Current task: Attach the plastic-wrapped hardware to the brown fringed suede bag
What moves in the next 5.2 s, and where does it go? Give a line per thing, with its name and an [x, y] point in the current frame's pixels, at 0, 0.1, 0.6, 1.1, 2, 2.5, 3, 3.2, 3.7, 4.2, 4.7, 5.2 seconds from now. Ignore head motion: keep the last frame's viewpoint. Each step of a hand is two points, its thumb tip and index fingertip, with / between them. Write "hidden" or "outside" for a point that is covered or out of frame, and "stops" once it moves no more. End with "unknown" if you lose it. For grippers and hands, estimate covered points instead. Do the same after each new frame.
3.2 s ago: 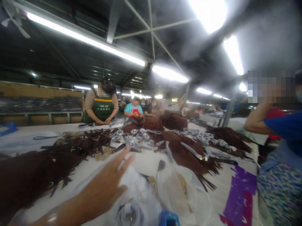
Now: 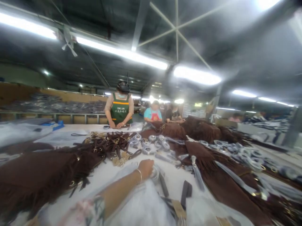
coiled plastic-wrapped strap: [154, 172] [152, 166] outside hidden hidden hidden hidden hidden hidden hidden hidden hidden
left hand: [156, 170]/[155, 166] [152, 163]/[152, 160] unknown

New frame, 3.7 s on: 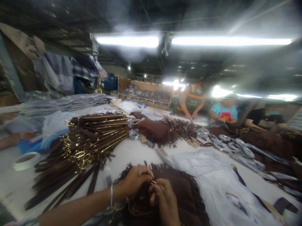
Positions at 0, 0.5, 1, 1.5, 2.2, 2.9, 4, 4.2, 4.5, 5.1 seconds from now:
coiled plastic-wrapped strap: hidden hidden hidden hidden hidden [127, 189] outside outside outside [140, 215]
brown fringed suede bag: [165, 195] [165, 195] [165, 195] [165, 195] [165, 195] [165, 195] [157, 203] [158, 200] [163, 199] [160, 202]
left hand: [150, 178]/[153, 180] [150, 180]/[153, 183] [152, 182]/[152, 185] [152, 183]/[152, 187] [152, 185]/[152, 189] [131, 179]/[138, 172] [139, 202]/[138, 203] [141, 198]/[141, 200] [140, 193]/[140, 197] [143, 199]/[144, 203]

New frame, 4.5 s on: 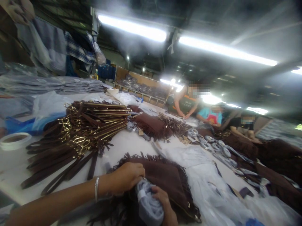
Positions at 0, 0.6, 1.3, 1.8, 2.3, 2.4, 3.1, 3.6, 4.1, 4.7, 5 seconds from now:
coiled plastic-wrapped strap: [150, 204] [141, 195] [143, 193] [143, 190] hidden hidden hidden hidden hidden hidden hidden
brown fringed suede bag: [156, 185] [156, 188] [158, 186] [154, 189] [156, 188] [155, 193] [154, 183] [156, 191] stops
left hand: [143, 177]/[143, 181] [145, 182]/[145, 186] [145, 184]/[151, 185] [140, 196]/[146, 182] [141, 187]/[144, 180] [141, 187]/[146, 169] [146, 168]/[143, 168] [144, 181]/[145, 178] [143, 185]/[145, 184] [143, 193]/[147, 196] [159, 186]/[157, 186]
right hand: [151, 208]/[150, 197] [147, 208]/[147, 185] [154, 202]/[148, 192] [159, 195]/[163, 181] [166, 196]/[163, 186] [166, 201]/[165, 189] [158, 182]/[155, 171] [160, 199]/[152, 193] [165, 212]/[158, 210] [173, 215]/[170, 215] [167, 206]/[169, 200]

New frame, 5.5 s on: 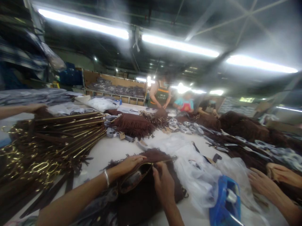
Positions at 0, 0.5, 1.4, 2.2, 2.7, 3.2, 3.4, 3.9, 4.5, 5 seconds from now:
left hand: [142, 158]/[146, 159] [159, 181]/[151, 171] [158, 181]/[150, 171] [159, 181]/[150, 170] [162, 184]/[153, 167] [163, 186]/[152, 168] [158, 178]/[151, 168] [121, 221]/outside outside outside
right hand: [157, 169]/[156, 166] [161, 186]/[160, 186] [165, 200]/[167, 191] [158, 188]/[157, 191] [159, 189]/[158, 191] [128, 204]/[125, 203] [133, 212]/[133, 197] [132, 211]/[135, 207] [134, 207]/[125, 206] [127, 215]/[117, 218]

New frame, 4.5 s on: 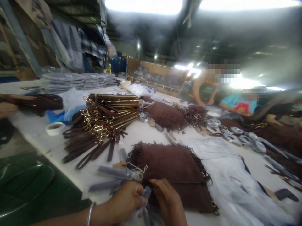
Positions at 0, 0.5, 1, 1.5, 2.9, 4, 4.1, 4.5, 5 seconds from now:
left hand: [147, 202]/[144, 205] [139, 202]/[135, 203] [149, 188]/[142, 192] [144, 186]/[140, 193] [143, 200]/[142, 193] [136, 213]/outside [136, 214]/outside [136, 207]/[135, 225] [138, 214]/[136, 217]
right hand: [158, 191]/[150, 185] [151, 193]/[143, 191] [150, 192]/[144, 194] [151, 196]/[146, 198] [147, 185]/[144, 194] [145, 197]/[147, 216] [145, 198]/[147, 216] [143, 198]/[143, 217] [144, 201]/[142, 217]

